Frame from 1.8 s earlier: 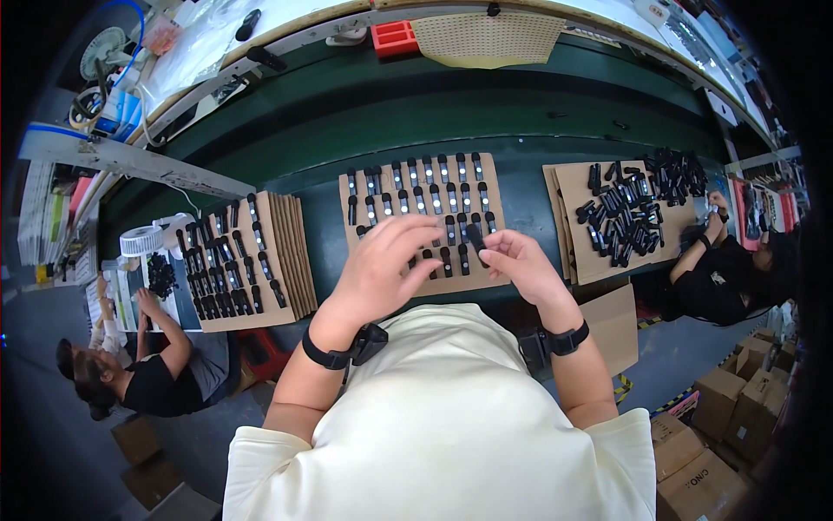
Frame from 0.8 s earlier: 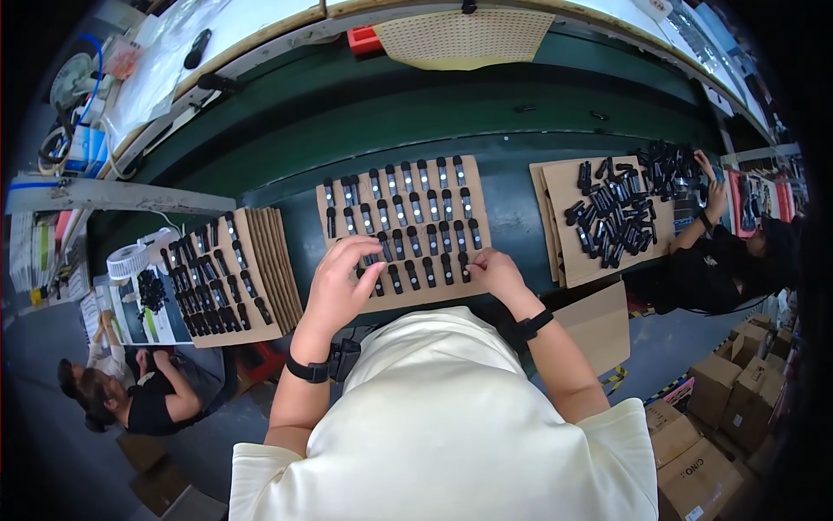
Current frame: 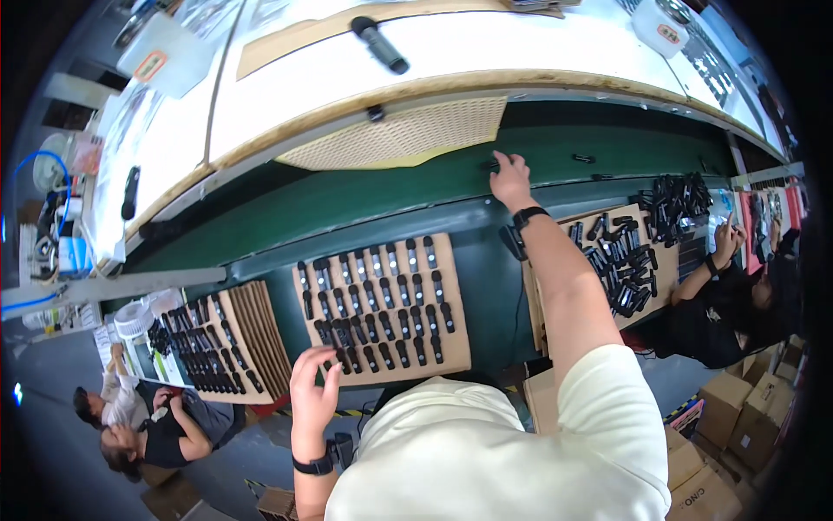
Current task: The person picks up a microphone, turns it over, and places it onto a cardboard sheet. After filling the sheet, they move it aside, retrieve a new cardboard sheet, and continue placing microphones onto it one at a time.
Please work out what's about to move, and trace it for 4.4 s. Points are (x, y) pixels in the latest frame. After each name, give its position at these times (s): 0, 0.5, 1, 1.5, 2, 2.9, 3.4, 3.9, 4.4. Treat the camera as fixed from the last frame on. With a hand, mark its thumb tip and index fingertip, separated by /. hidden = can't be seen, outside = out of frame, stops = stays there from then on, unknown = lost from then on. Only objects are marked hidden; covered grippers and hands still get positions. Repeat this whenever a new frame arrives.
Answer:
small black microphone: (493, 167) (475, 183) (455, 405) (397, 456) (384, 453) (386, 423) (382, 425) (448, 368) (452, 358)
left hand: (336, 367)/(332, 355) (344, 359)/(342, 348) (376, 360)/(379, 345) (380, 374)/(378, 360) (374, 381)/(370, 368) (377, 370)/(371, 358) (383, 387)/(383, 376) (348, 374)/(345, 363) (354, 365)/(353, 353)
right hand: (494, 174)/(497, 156) (454, 193)/(456, 182) (417, 354)/(416, 341) (392, 385)/(393, 369) (392, 386)/(388, 368) (387, 379)/(382, 360) (413, 370)/(408, 363) (458, 349)/(466, 345) (459, 343)/(467, 338)

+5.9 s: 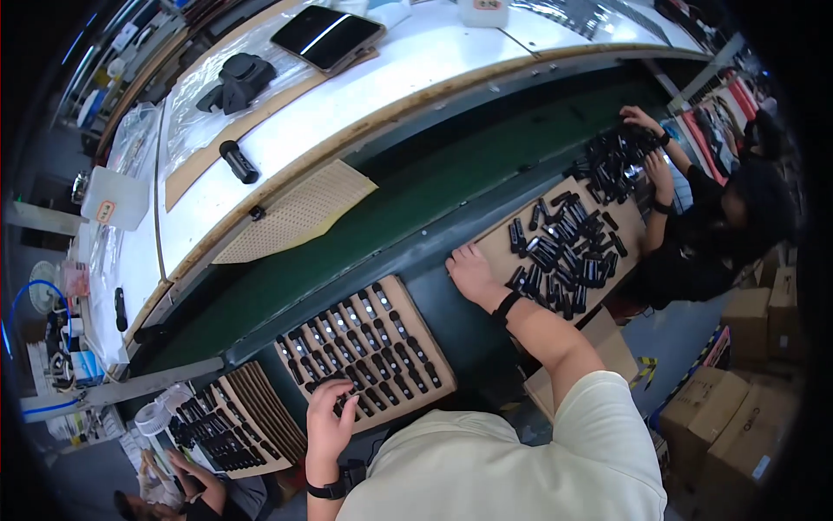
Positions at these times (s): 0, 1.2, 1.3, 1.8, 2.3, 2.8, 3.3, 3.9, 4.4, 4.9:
plain cardboard sheet: (592, 358) (577, 367) (579, 367) (580, 370) (616, 393) (655, 397) (534, 369) (383, 359) (381, 341) (376, 338)
left hand: (353, 400)/(347, 389) (518, 411)/(523, 400) (528, 409)/(533, 399) (545, 398)/(548, 388) (566, 397)/(567, 385) (566, 384)/(572, 355) (449, 412)/(449, 393) (326, 387)/(320, 389) (342, 370)/(312, 362) (338, 375)/(332, 370)
right hand: (453, 271)/(454, 267) (546, 407)/(537, 413) (545, 405)/(536, 410) (546, 417)/(542, 418) (603, 436)/(602, 435) (639, 483)/(637, 479) (636, 379)/(630, 373) (458, 314)/(457, 308) (441, 310)/(452, 294) (434, 318)/(438, 309)

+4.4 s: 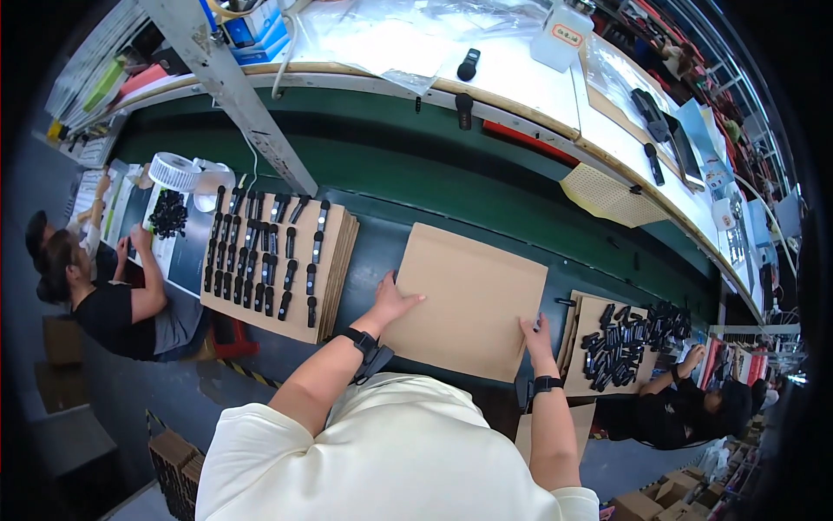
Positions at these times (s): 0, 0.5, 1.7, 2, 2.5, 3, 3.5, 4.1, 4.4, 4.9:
cardboard sheet with rows of microphones: (470, 305) (462, 303) (467, 294) (470, 302) (480, 303) (384, 292) (267, 255) (262, 250) (266, 249) (270, 252)
plain cardboard sheet: (466, 302) (460, 301) (461, 304) (467, 310) (475, 314) (361, 315) (228, 275) (225, 263) (231, 257) (241, 254)
left hand: (419, 297)/(390, 269) (422, 299)/(402, 290) (436, 293)/(415, 288) (437, 296)/(417, 290) (430, 296)/(416, 286) (324, 280)/(324, 267) (218, 232)/(227, 222) (219, 233)/(226, 225) (222, 240)/(232, 236) (224, 239)/(237, 233)
right hand: (527, 318)/(537, 314) (519, 319)/(516, 316) (531, 303)/(519, 307) (538, 310)/(523, 312) (549, 313)/(538, 307) (490, 297)/(477, 288) (351, 251)/(349, 246) (333, 253)/(335, 249) (337, 256)/(345, 251) (326, 263)/(341, 257)

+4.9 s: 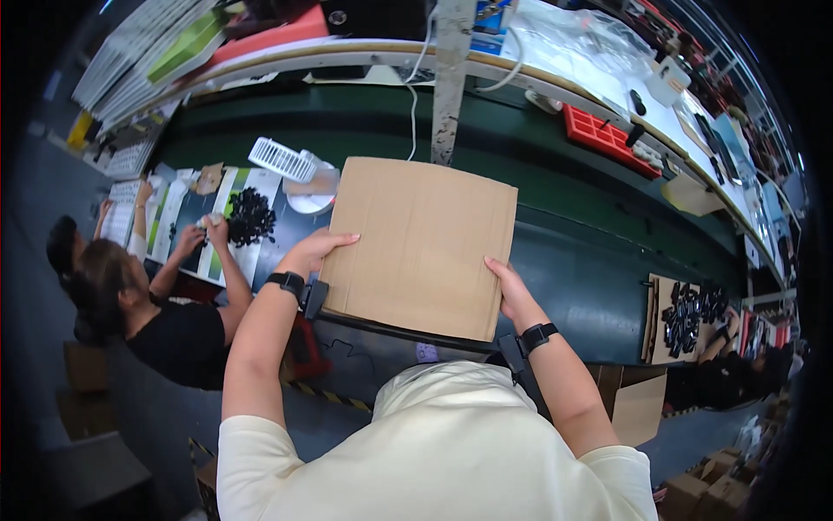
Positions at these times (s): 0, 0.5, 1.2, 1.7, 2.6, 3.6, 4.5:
plain cardboard sheet: (419, 246) (418, 242) (428, 240) (445, 246) (436, 223) stops
plain cardboard sheet: (638, 409) (638, 409) (638, 409) (638, 409) (638, 409) (625, 417) (630, 329)
left hand: (357, 237)/(361, 232) (346, 240)/(325, 206) (416, 253)/(430, 212) unknown
right hand: (486, 258)/(483, 254) (475, 256)/(481, 249) (464, 254)/(481, 247) (480, 259)/(499, 244) (599, 398)/(593, 397) (587, 430)/(585, 426) (643, 389)/(643, 384)

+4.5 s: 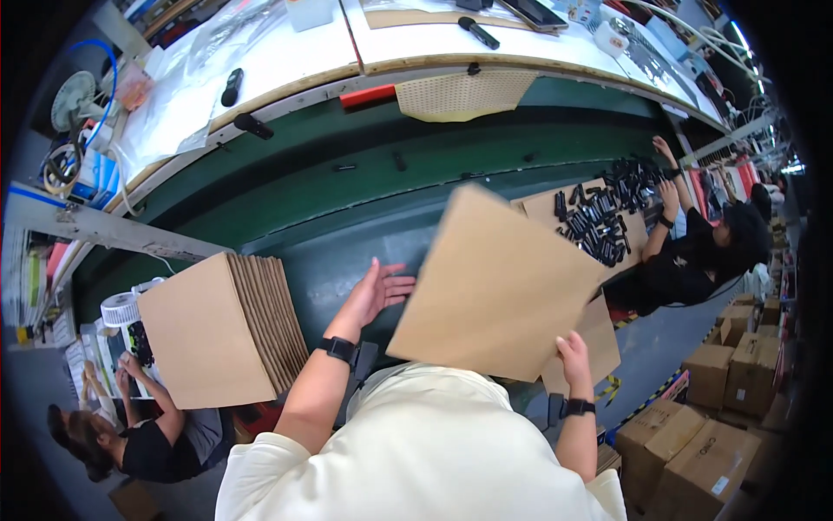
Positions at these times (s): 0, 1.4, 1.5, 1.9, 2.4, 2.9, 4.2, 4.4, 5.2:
plain cardboard sheet: (497, 287) (418, 278) stops
small black microphone: (344, 167) hidden hidden hidden (454, 176) (558, 196) hidden hidden hidden
small black microphone: (398, 160) hidden hidden hidden (457, 192) (553, 213) hidden hidden hidden
left hand: (379, 260)/(405, 268) (302, 213)/(296, 202) (302, 222)/(295, 208) (331, 227)/(323, 215) (433, 215)/(428, 206) (445, 276)/(452, 250) (368, 329)/(373, 304) (366, 330)/(371, 304) (380, 320)/(376, 292)
right hand: (558, 340)/(556, 333) (464, 192)/(460, 183) (469, 185)/(467, 180) (484, 182)/(488, 179) (448, 197)/(443, 197) (525, 220)/(537, 214) (468, 381)/(467, 379) (460, 395)/(458, 392) (418, 411)/(418, 403)

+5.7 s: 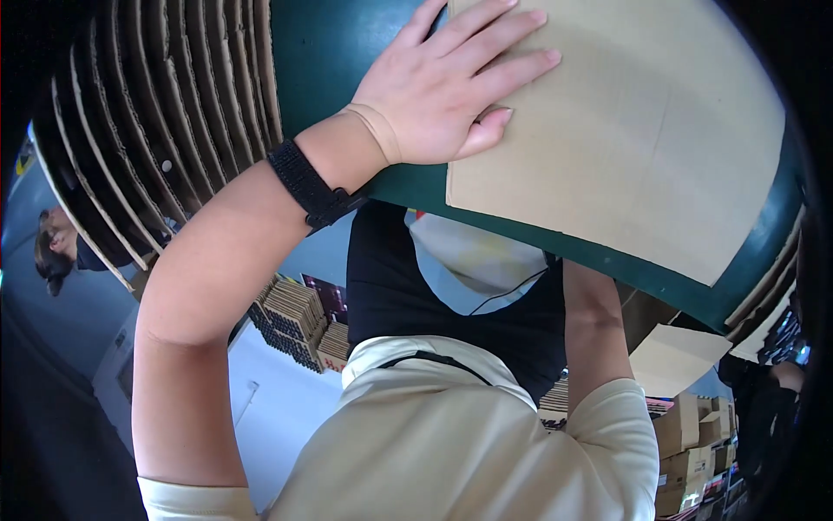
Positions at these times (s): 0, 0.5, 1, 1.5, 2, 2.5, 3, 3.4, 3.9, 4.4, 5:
small black microphone: hidden hidden hidden hidden hidden hidden hidden hidden (647, 46) (690, 95) (706, 119)
left hand: (486, 93)/(550, 48) (490, 110)/(539, 60) (513, 116)/(551, 73) (514, 112)/(556, 68) (502, 116)/(529, 59) (487, 114)/(504, 54) (646, 83)/(643, 43) (602, 63)/(602, 41) (601, 48)/(612, 3) (648, 100)/(672, 56) (659, 114)/(697, 80)
right hand: (535, 209)/(539, 192) (553, 308)/(544, 288) (684, 261)/(712, 238) (689, 264)/(717, 239) (693, 254)/(720, 231) (691, 254)/(721, 236) unknown

